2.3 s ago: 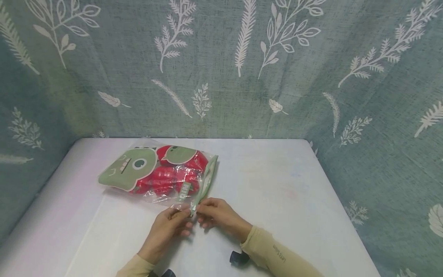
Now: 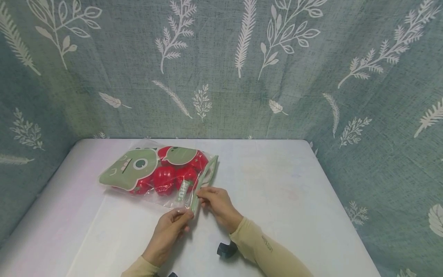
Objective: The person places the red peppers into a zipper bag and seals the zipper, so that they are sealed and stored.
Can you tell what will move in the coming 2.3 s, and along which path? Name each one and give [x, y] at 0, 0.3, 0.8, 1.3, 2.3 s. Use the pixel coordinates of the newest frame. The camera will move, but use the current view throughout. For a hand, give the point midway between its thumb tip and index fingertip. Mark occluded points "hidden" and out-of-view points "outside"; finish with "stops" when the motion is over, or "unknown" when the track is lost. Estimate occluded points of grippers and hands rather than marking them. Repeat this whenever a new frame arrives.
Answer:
right hand: [192, 192] [192, 189] [194, 181] [199, 174] [206, 156]

